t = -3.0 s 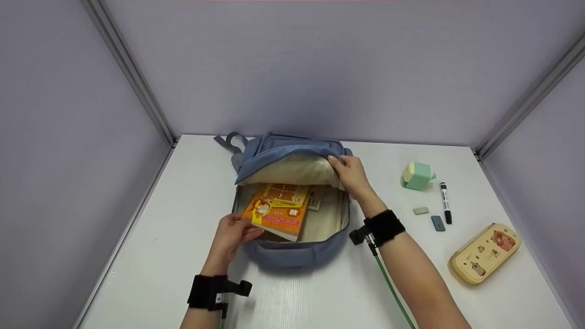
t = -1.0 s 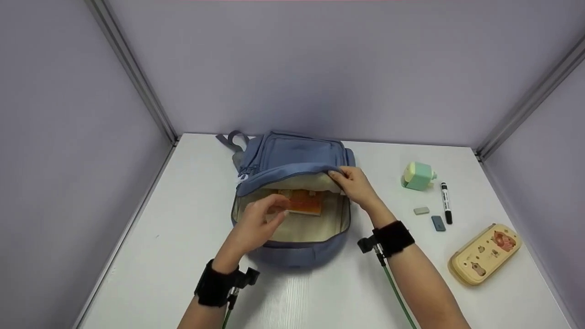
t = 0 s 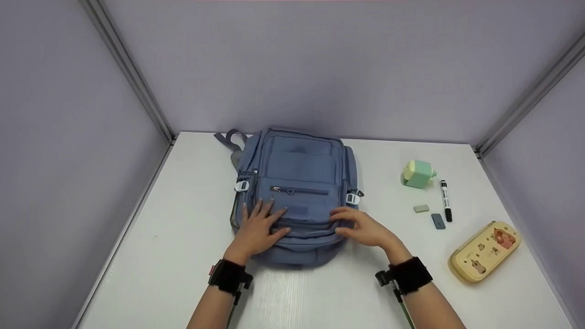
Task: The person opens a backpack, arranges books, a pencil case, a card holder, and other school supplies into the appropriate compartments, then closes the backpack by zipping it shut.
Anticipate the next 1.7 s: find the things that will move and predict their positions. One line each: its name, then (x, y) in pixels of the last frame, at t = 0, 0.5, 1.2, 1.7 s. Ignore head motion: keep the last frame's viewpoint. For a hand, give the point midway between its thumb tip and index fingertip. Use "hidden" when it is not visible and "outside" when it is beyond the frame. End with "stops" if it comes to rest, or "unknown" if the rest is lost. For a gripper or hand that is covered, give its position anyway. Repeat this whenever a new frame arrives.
right hand: (333, 222) (363, 186) (361, 198) (365, 204)

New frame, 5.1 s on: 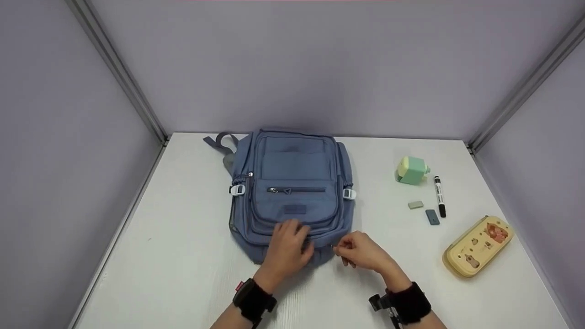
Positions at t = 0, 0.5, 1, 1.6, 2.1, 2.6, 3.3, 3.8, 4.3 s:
left hand: (309, 235) (327, 250) (321, 251) (307, 251) (285, 251) (267, 249) (275, 247) (271, 249) (257, 247)
right hand: (335, 254) (330, 252) (334, 238) (336, 234) (344, 232) (345, 232) (292, 238) stops

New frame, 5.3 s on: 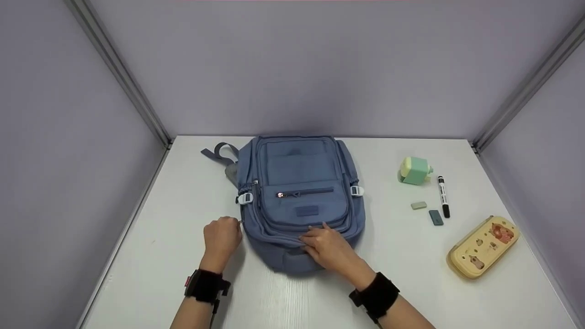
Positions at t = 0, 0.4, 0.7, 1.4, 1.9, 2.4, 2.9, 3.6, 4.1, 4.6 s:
left hand: (232, 229) (231, 216) (231, 208) (232, 201) (234, 187) (249, 183) (249, 187) (250, 204) (250, 218) (251, 231)
right hand: (299, 243) (299, 244) (299, 245) (298, 247) (312, 222) (321, 216) (317, 221) stops

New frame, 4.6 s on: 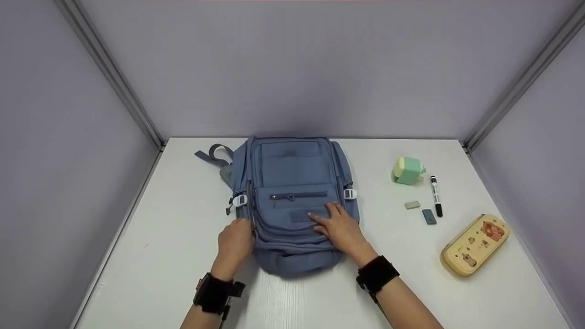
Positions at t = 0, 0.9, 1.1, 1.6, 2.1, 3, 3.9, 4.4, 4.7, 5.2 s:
left hand: (247, 233) (267, 248) (272, 248) (283, 238) (283, 233) (275, 241) (273, 240) (276, 240) (295, 242) (296, 244)
right hand: (309, 222) (310, 221) (309, 222) (300, 228) (283, 246) (285, 242) (317, 238) (333, 237) (330, 238) (347, 234)

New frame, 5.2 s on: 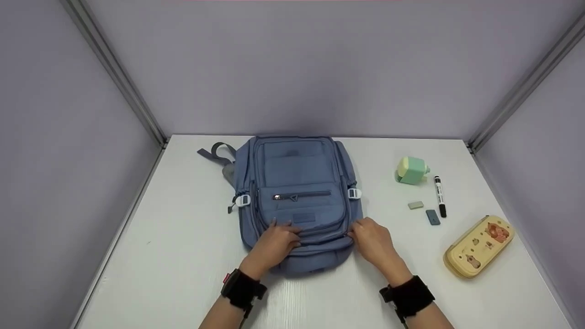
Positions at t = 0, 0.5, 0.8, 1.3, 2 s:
right hand: (350, 235) (355, 215) (353, 199) (352, 180) (336, 178)

